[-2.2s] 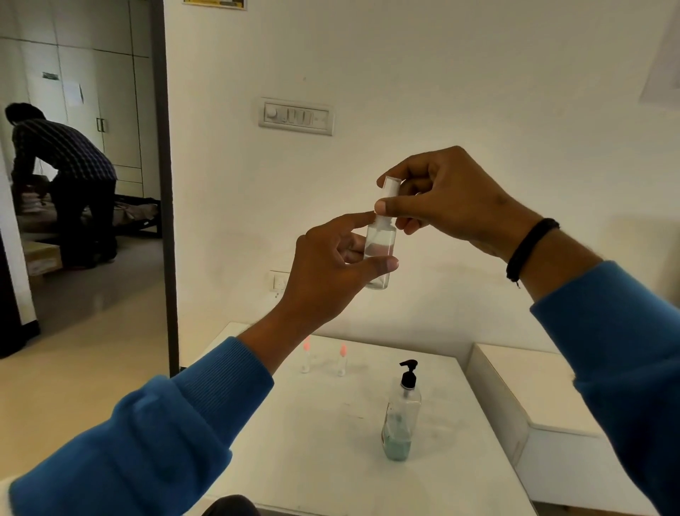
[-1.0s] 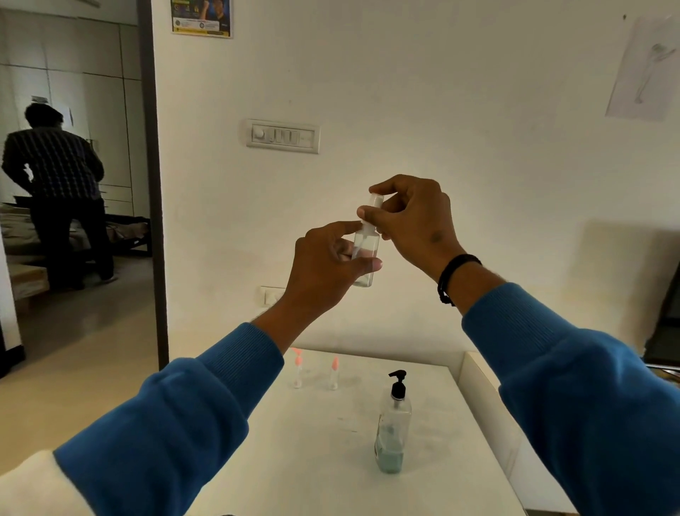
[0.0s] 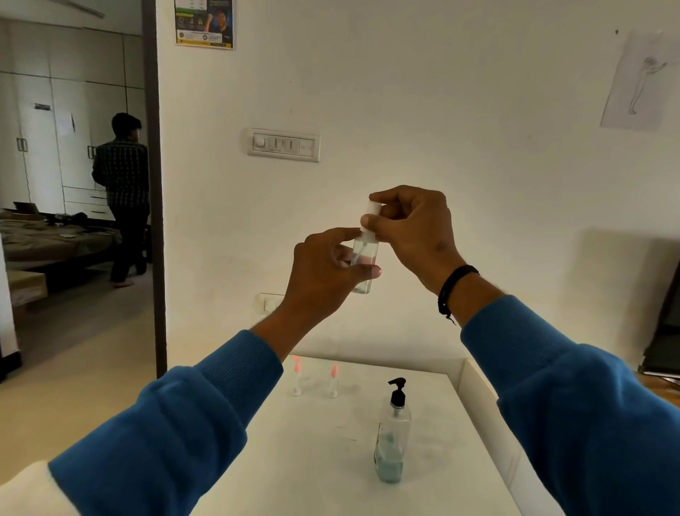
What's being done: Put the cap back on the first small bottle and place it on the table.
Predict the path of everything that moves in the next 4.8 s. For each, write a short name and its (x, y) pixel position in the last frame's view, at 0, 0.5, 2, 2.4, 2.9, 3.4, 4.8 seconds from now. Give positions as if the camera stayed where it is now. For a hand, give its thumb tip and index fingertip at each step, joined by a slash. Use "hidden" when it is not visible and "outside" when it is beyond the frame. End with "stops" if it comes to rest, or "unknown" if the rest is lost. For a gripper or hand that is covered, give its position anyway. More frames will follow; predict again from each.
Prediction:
small clear bottle with sanitizer: (363, 266) (363, 265) (367, 262) (368, 264) (364, 265) (361, 267) (345, 328)
white spray cap: (371, 219) (372, 218) (374, 219) (376, 221) (369, 223) (367, 225) (349, 294)
left hand: (381, 263)/(358, 228) (382, 264)/(359, 229) (384, 260)/(361, 230) (386, 262)/(362, 233) (382, 263)/(357, 234) (380, 268)/(356, 237) (360, 330)/(342, 307)
right hand: (365, 217)/(371, 199) (361, 220)/(374, 201) (362, 217)/(375, 206) (360, 220)/(377, 209) (362, 225)/(368, 210) (364, 237)/(367, 213) (339, 301)/(352, 282)

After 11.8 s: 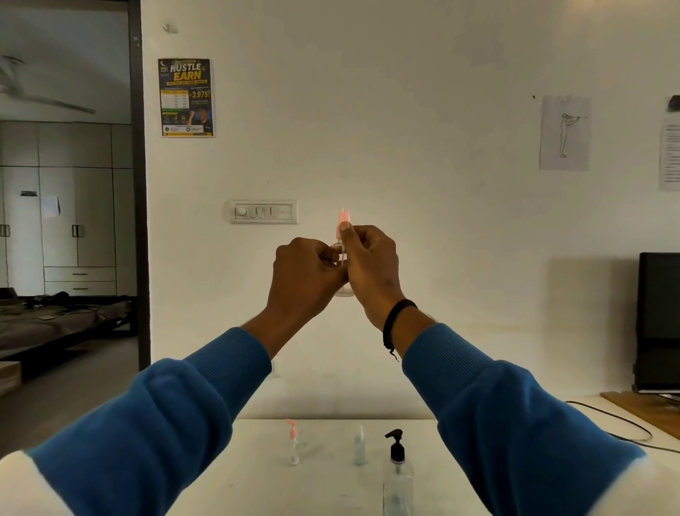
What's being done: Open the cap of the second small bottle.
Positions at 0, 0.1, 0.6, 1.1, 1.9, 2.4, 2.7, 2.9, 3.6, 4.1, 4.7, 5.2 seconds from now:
small clear spray bottle body: (343, 270) (344, 270) (343, 273) (344, 273) (340, 279) (341, 279) (343, 286) (343, 286) (326, 303) (300, 383) (272, 494) (271, 510)
pink spray cap with tube: (344, 221) (345, 222) (347, 224) (348, 224) (342, 231) (346, 203) (354, 173) (359, 153) (349, 247) (341, 398) (306, 505) outside
left hand: (354, 253)/(342, 260) (351, 255)/(341, 261) (349, 259)/(341, 264) (351, 262)/(343, 269) (345, 271)/(338, 276) (358, 275)/(332, 284) (360, 282)/(335, 287) (361, 282)/(334, 285) (340, 301)/(320, 297) (312, 391)/(297, 380) (282, 499)/(274, 485) outside/(270, 503)
right hand: (346, 222)/(342, 232) (340, 222)/(350, 229) (340, 229)/(353, 231) (349, 228)/(351, 235) (334, 231)/(345, 234) (348, 205)/(337, 218) (356, 178)/(344, 190) (361, 158)/(351, 167) (347, 253)/(359, 242) (343, 396)/(348, 390) (310, 512)/outside outside

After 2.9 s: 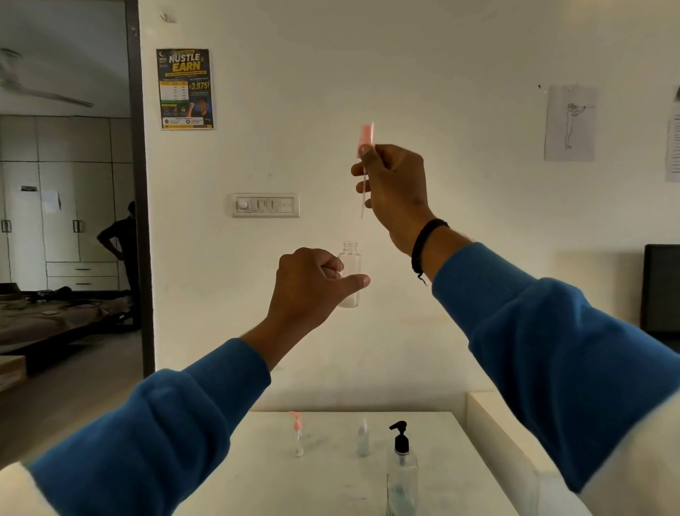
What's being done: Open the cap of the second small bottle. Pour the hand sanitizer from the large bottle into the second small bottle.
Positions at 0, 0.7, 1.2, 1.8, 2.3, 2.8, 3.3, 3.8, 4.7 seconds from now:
small clear spray bottle body: (348, 278) (332, 295) (305, 375) (277, 485) (276, 501) (283, 492) (329, 392) (385, 414) (383, 447)
pink spray cap with tube: (367, 139) (359, 235) (350, 390) (312, 496) (291, 513) outside stops
left hand: (366, 274)/(339, 277) (345, 293)/(325, 289) (317, 383)/(302, 372) (288, 490)/(279, 476) (284, 509)/(275, 494) (290, 495)/(280, 484) (338, 402)/(328, 394) (394, 420)/(380, 406) (391, 451)/(378, 432)
right hand: (367, 147)/(356, 156) (354, 243)/(366, 233) (349, 388)/(354, 382) (315, 503)/(321, 507) outside (301, 491)/(310, 503) (359, 369)/(360, 385) (428, 373)/(427, 388) (408, 424)/(407, 420)

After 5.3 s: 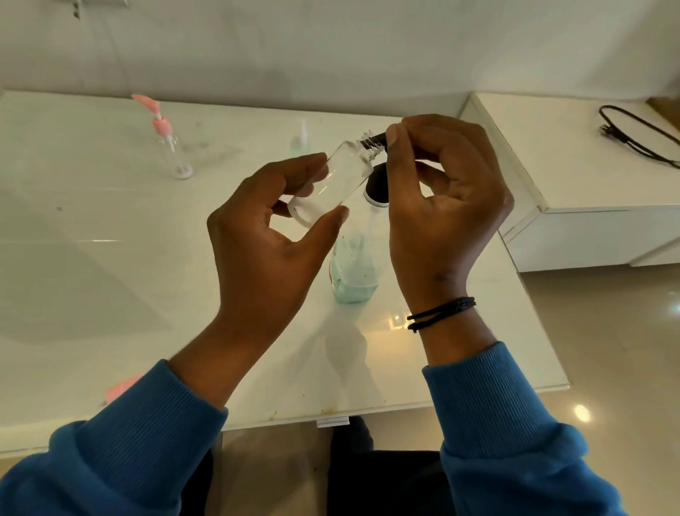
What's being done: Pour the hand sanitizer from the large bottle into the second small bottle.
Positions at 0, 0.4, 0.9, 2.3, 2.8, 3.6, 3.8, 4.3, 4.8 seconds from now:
left hand: (342, 200)/(311, 159) (333, 194)/(304, 150) (329, 200)/(304, 152) (330, 210)/(310, 160) (334, 211)/(311, 163) stops
right hand: (403, 132)/(404, 133) (400, 133)/(399, 135) (401, 132)/(391, 152) (400, 130)/(386, 165) stops

